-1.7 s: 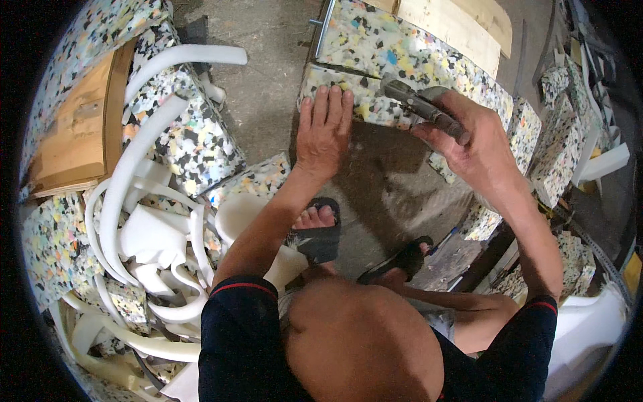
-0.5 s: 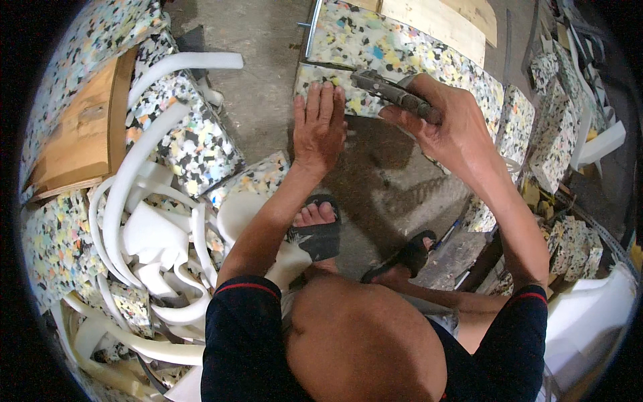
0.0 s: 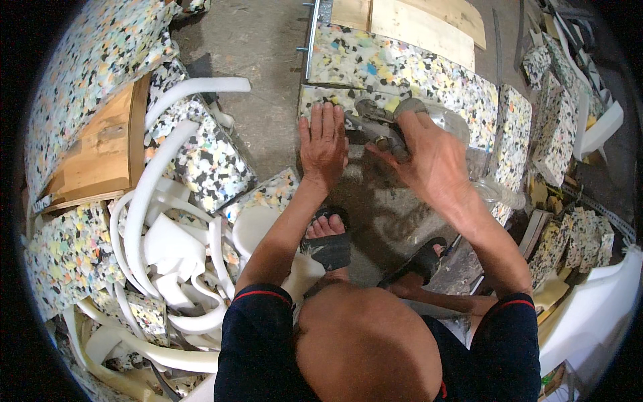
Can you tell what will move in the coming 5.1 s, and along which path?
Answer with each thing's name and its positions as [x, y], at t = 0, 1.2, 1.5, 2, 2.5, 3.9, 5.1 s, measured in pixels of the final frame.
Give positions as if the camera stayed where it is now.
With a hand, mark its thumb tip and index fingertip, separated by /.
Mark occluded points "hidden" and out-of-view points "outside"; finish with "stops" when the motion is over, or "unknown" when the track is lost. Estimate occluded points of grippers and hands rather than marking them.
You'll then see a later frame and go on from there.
metal glue spray gun: [392, 129] [427, 203] [434, 204] [445, 197] stops
left hand: [342, 140]/[337, 110] [353, 135]/[345, 139] [334, 117]/[342, 133] [340, 120]/[346, 136] [339, 127]/[343, 146] [344, 99]/[342, 78] [291, 89]/[290, 74]
right hand: [388, 156]/[403, 130] [428, 243]/[445, 215] [462, 233]/[459, 205] [347, 93]/[331, 79] [340, 102]/[324, 80] [382, 94]/[386, 88] [326, 82]/[313, 58]

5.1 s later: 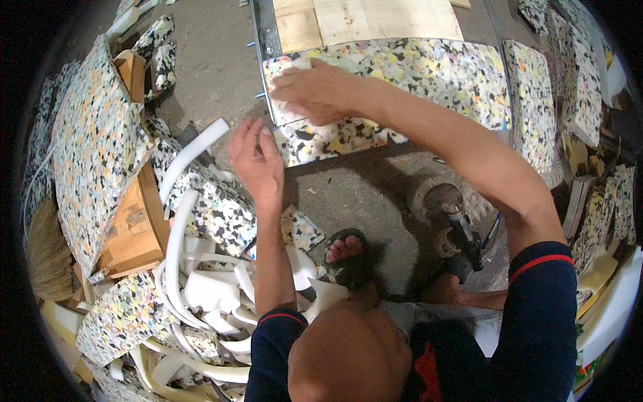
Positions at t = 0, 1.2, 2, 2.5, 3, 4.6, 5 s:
metal glue spray gun: [449, 211] [449, 211] [449, 211] [449, 211] [449, 211] [482, 226] [544, 276]
left hand: [266, 135]/[261, 120] [297, 126]/[298, 118] [311, 123]/[306, 106] [313, 119]/[307, 100] [329, 127]/[321, 99] [378, 202]/[376, 194] [342, 188]/[338, 182]
right hand: [300, 114]/[280, 93] [318, 128]/[312, 121] [353, 101]/[353, 88] [350, 103]/[348, 92] [363, 111]/[365, 96] [493, 256]/[496, 251] [540, 298]/[534, 294]

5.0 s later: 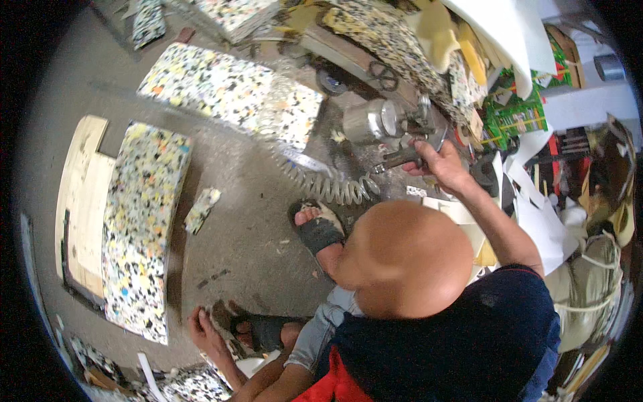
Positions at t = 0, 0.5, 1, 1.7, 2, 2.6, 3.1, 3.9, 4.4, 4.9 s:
metal glue spray gun: [390, 125] [406, 155] [390, 168] stops
plywood panel with metal bracket and foam padding: [116, 221] [116, 221] [116, 221] [116, 221] [117, 228] [112, 217] [160, 247] [134, 244] stops
left hand: [199, 311]/[199, 308] [176, 315]/[178, 314] [192, 305]/[189, 301] [174, 281]/[189, 267] [167, 282]/[184, 265] [160, 296]/[167, 271] [131, 330]/[133, 319] [232, 286]/[244, 280] [225, 270]/[233, 260] [217, 370]/[217, 365]
right hand: [412, 143]/[407, 144] [411, 161]/[411, 165] [391, 228]/[385, 225] [142, 139]/[140, 124] [107, 158]/[111, 140] [94, 141]/[102, 131] [209, 223]/[210, 225] [310, 202]/[310, 206] [238, 213]/[244, 214] [254, 214]/[255, 210]

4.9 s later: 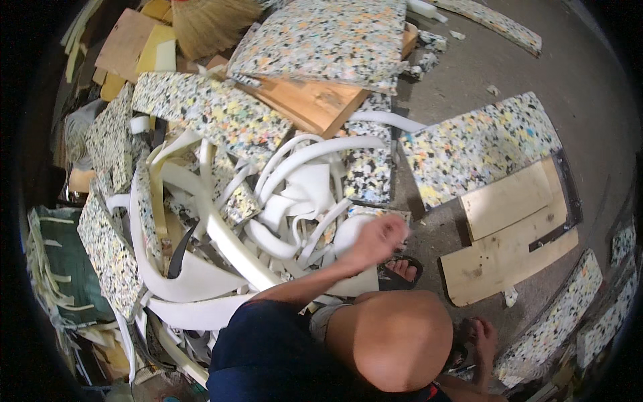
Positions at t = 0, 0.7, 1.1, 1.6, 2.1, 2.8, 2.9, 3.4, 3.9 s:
long speckled foam block: [211, 113] [212, 87] [243, 65] [420, 153] [442, 211] [459, 214] [459, 213] [487, 221] [479, 210]
left hand: [398, 228]/[395, 225] [214, 95]/[220, 96] [241, 93]/[252, 85] [390, 168]/[385, 157] [459, 181]/[435, 171] [476, 192]/[457, 177] [475, 193]/[455, 179] [515, 182]/[502, 182] [524, 163]/[508, 152]
right hand: [478, 322]/[476, 320] [540, 305]/[541, 303] [509, 261]/[516, 245] [470, 209]/[479, 184] [559, 230]/[564, 231] [512, 283]/[518, 274] [509, 295]/[517, 285] [447, 382]/[454, 384] [411, 383]/[412, 389]

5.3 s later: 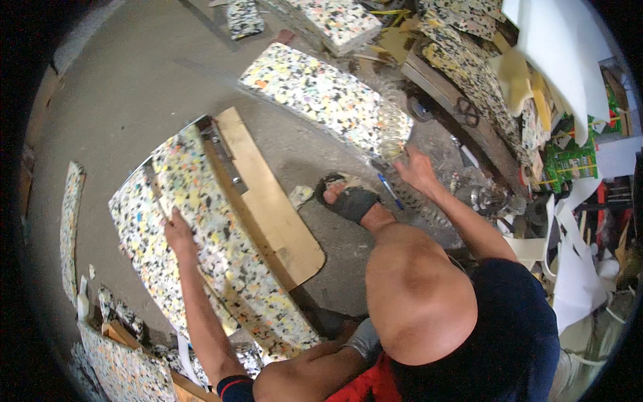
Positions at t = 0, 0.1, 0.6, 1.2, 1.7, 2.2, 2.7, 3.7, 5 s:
long speckled foam block: [221, 241] [220, 242] [212, 243] [218, 234] [218, 213] [215, 214] [216, 214] [215, 205] [215, 205]
long thin knife: hidden hidden hidden [399, 100] [400, 104] [333, 103] [228, 154] [224, 164] [224, 162]
left hand: [173, 207]/[176, 220] [171, 211]/[174, 222] [173, 224]/[178, 236] [183, 221]/[185, 235] [183, 215]/[192, 227] [187, 199]/[186, 215] [184, 194]/[186, 212] stops
right hand: [394, 163]/[405, 152] [390, 148]/[403, 144] [371, 91]/[369, 86] [411, 120]/[414, 118] [415, 122]/[414, 110] [358, 103]/[343, 93] [277, 132]/[248, 132] [265, 139]/[235, 141] [264, 136]/[235, 141]

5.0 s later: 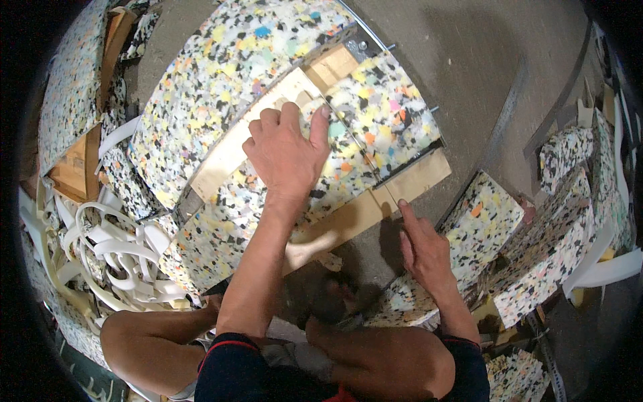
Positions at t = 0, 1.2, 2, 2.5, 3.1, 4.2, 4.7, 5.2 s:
long speckled foam block: [306, 169] [304, 166] [303, 168] [252, 169] [244, 179] [249, 178] [243, 175] [231, 182]
long thin knife: [372, 169] [366, 152] [379, 177] [343, 163] [328, 158] [329, 169] [331, 164] [338, 154]
left hand: [322, 113]/[293, 118] [319, 111]/[290, 113] [320, 111]/[291, 113] [274, 107]/[249, 95] [310, 170]/[281, 105] [305, 164]/[279, 106] [305, 164]/[279, 108] [301, 184]/[276, 120]
right hand: [404, 232]/[401, 198] [393, 218]/[392, 183] [403, 238]/[408, 208] [377, 230]/[376, 200] [354, 213]/[355, 184] [362, 214]/[361, 191] [364, 213]/[364, 189] [369, 212]/[366, 189]

